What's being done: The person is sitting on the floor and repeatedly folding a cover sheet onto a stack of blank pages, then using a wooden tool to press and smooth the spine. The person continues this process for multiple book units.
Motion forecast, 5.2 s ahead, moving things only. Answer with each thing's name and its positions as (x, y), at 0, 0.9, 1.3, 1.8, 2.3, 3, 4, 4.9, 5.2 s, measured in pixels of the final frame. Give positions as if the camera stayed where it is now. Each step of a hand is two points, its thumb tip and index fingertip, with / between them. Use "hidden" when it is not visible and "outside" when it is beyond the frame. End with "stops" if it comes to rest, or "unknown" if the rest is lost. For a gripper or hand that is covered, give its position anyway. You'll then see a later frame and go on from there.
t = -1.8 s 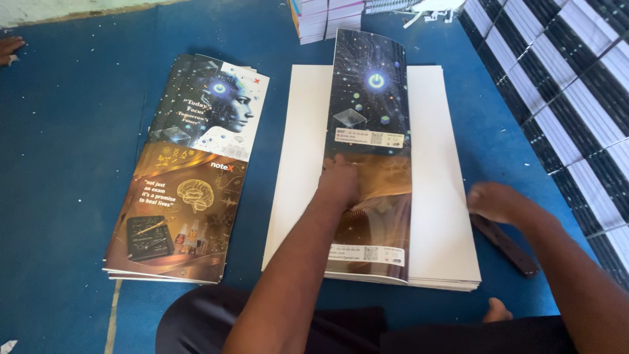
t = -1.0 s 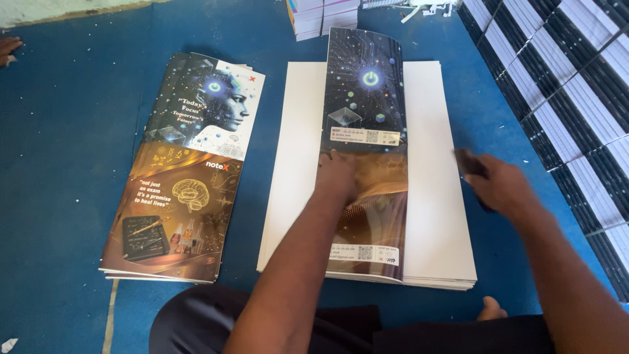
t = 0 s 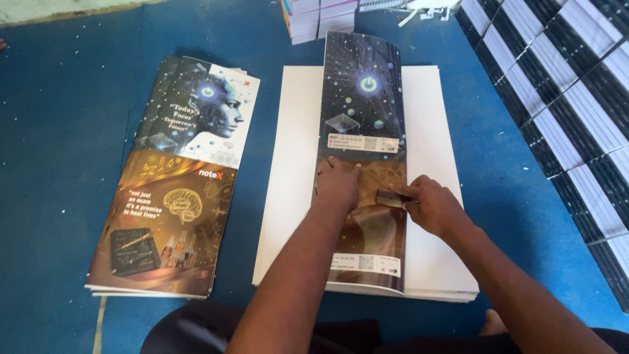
dark wooden creasing tool: (395, 200) (396, 144) (397, 126) (398, 105) (398, 88) (398, 73) (395, 137) (401, 152) (398, 167)
right hand: (408, 206)/(392, 186) (409, 147)/(398, 136) (410, 133)/(401, 118) (404, 114)/(402, 96) (403, 99)/(405, 82) (401, 82)/(403, 66) (405, 144)/(397, 131) (409, 161)/(403, 141) (412, 176)/(399, 157)

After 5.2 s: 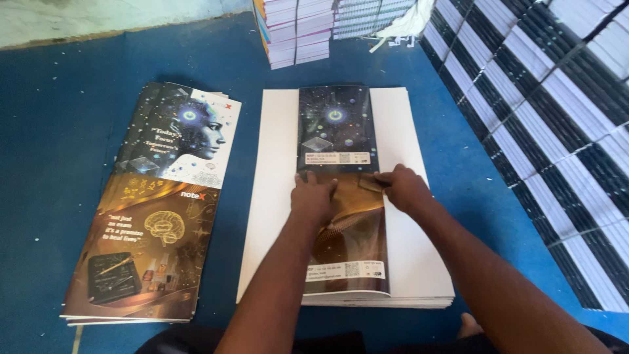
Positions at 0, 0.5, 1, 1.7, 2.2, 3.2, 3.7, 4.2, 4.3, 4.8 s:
dark wooden creasing tool: (374, 183) (376, 211) (378, 239) (384, 283) (386, 291) (463, 213) (475, 232) stops
printed notebook cover sheet: (341, 178) (339, 179) (341, 181) (340, 180) (339, 177) (336, 176) (336, 177) (329, 179) (328, 181) (313, 148)
left hand: (332, 215)/(336, 179) (335, 213)/(336, 180) (331, 222)/(335, 181) (327, 229)/(335, 179) (327, 227)/(330, 180) (322, 226)/(320, 213) (345, 230)/(333, 224) (380, 246)/(354, 215) (375, 238)/(354, 216) (308, 222)/(314, 182)
right hand: (387, 191)/(375, 174) (389, 214)/(376, 200) (387, 240)/(389, 232) (398, 288)/(383, 275) (398, 289)/(384, 279) (465, 212)/(466, 206) (378, 212)/(379, 223) (390, 201)/(367, 214) (389, 203)/(366, 216) (386, 207)/(372, 224)

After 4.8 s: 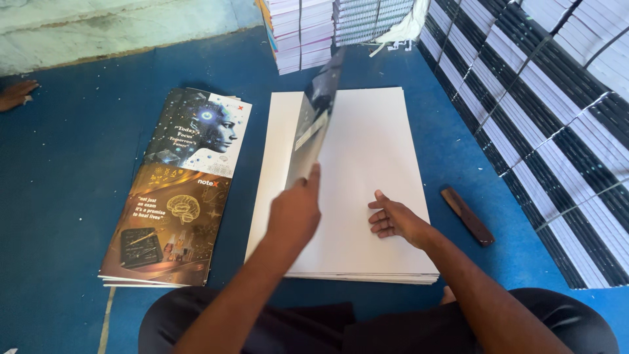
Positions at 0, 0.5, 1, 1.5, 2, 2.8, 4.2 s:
printed notebook cover sheet: (313, 138) (259, 153) (193, 172) (185, 179) (188, 176) stops
printed cover sheet with white reverse: (354, 177) (354, 177) (354, 177) (354, 177) (354, 177) (338, 171) (340, 172)
left hand: (307, 199)/(312, 165) (223, 176)/(229, 151) (150, 191)/(156, 163) (133, 213)/(133, 194) (142, 211)/(134, 196) (258, 208)/(251, 203) (279, 239)/(282, 238)
right hand: (380, 191)/(370, 210) (376, 194)/(369, 210) (376, 195)/(371, 209) (389, 217)/(423, 203) (395, 216)/(429, 203) (415, 191)/(418, 191) (414, 199)/(419, 201)

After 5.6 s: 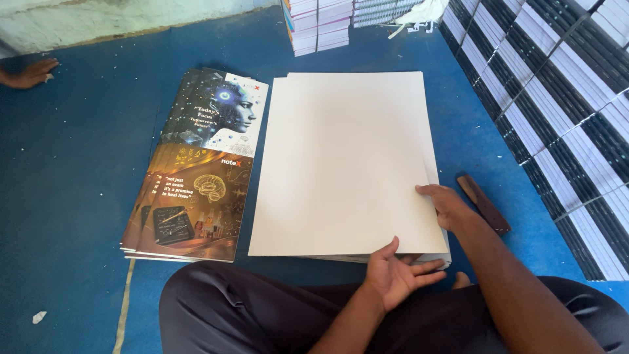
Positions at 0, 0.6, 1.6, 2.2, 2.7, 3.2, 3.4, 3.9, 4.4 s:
printed cover sheet with white reverse: (348, 159) (360, 151) (383, 158) (392, 159) (388, 161) (392, 151) (389, 153) (372, 142) (361, 143)
left hand: (395, 237)/(419, 240) (300, 215)/(304, 209) (300, 201)/(295, 190) (311, 204)/(305, 192) (315, 203)/(311, 195) (322, 199)/(335, 188) (335, 193)/(337, 184) (327, 163)/(332, 176) (332, 166)/(333, 178)
right hand: (417, 187)/(416, 191) (433, 181)/(435, 177) (471, 166)/(472, 161) (475, 160)/(477, 150) (443, 152)/(453, 139) (379, 158)/(398, 140) (376, 157)/(388, 140) (356, 176)/(350, 155) (343, 174)/(336, 159)

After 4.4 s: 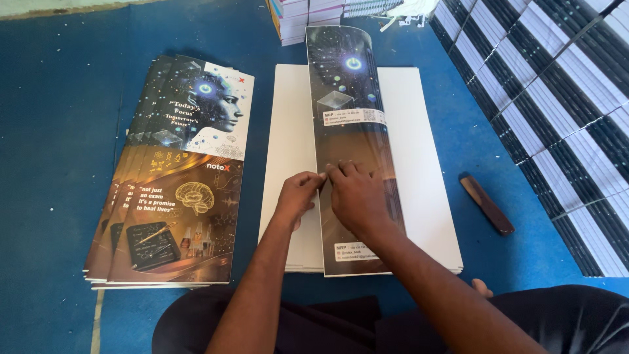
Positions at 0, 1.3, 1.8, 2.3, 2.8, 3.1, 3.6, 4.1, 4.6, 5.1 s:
printed cover sheet with white reverse: (354, 148) (352, 153) (351, 158) (350, 158) (349, 159) (348, 159) (348, 160) (348, 159) (347, 156) (346, 154)
left hand: (323, 174)/(323, 185) (317, 178)/(292, 167) (314, 187)/(290, 164) (314, 187)/(287, 161) (314, 188)/(290, 162) (313, 189)/(290, 162) (312, 186)/(319, 178) (341, 194)/(325, 174) (343, 187)/(335, 159) (344, 192)/(336, 159)
right hand: (338, 184)/(330, 167) (364, 151)/(380, 129) (358, 157)/(373, 134) (358, 158)/(373, 136) (357, 159)/(371, 137) (356, 160)/(369, 137) (354, 164)/(368, 140) (351, 167)/(365, 144) (350, 168)/(363, 146) (346, 171)/(365, 146)

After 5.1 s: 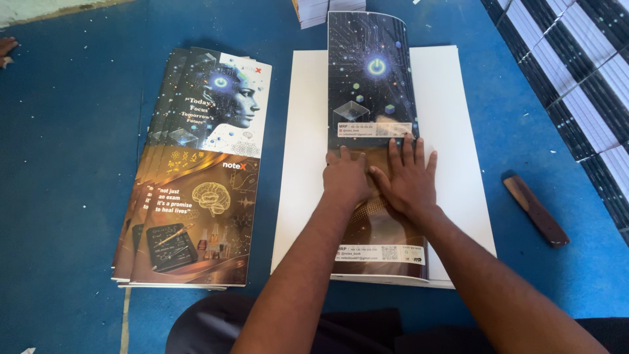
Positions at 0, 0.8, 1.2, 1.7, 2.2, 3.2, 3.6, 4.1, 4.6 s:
dark wooden creasing tool: (536, 209) (536, 209) (532, 204) (528, 197) (410, 180) (407, 156) (408, 130) (407, 108) (407, 82)
right hand: (373, 167)/(395, 139) (395, 163)/(404, 143) (488, 177)/(494, 155) (513, 196)/(523, 188) (424, 189)/(408, 169) (420, 165)/(408, 148) (421, 142)/(408, 124) (420, 122)/(410, 103) (420, 97)/(411, 80)

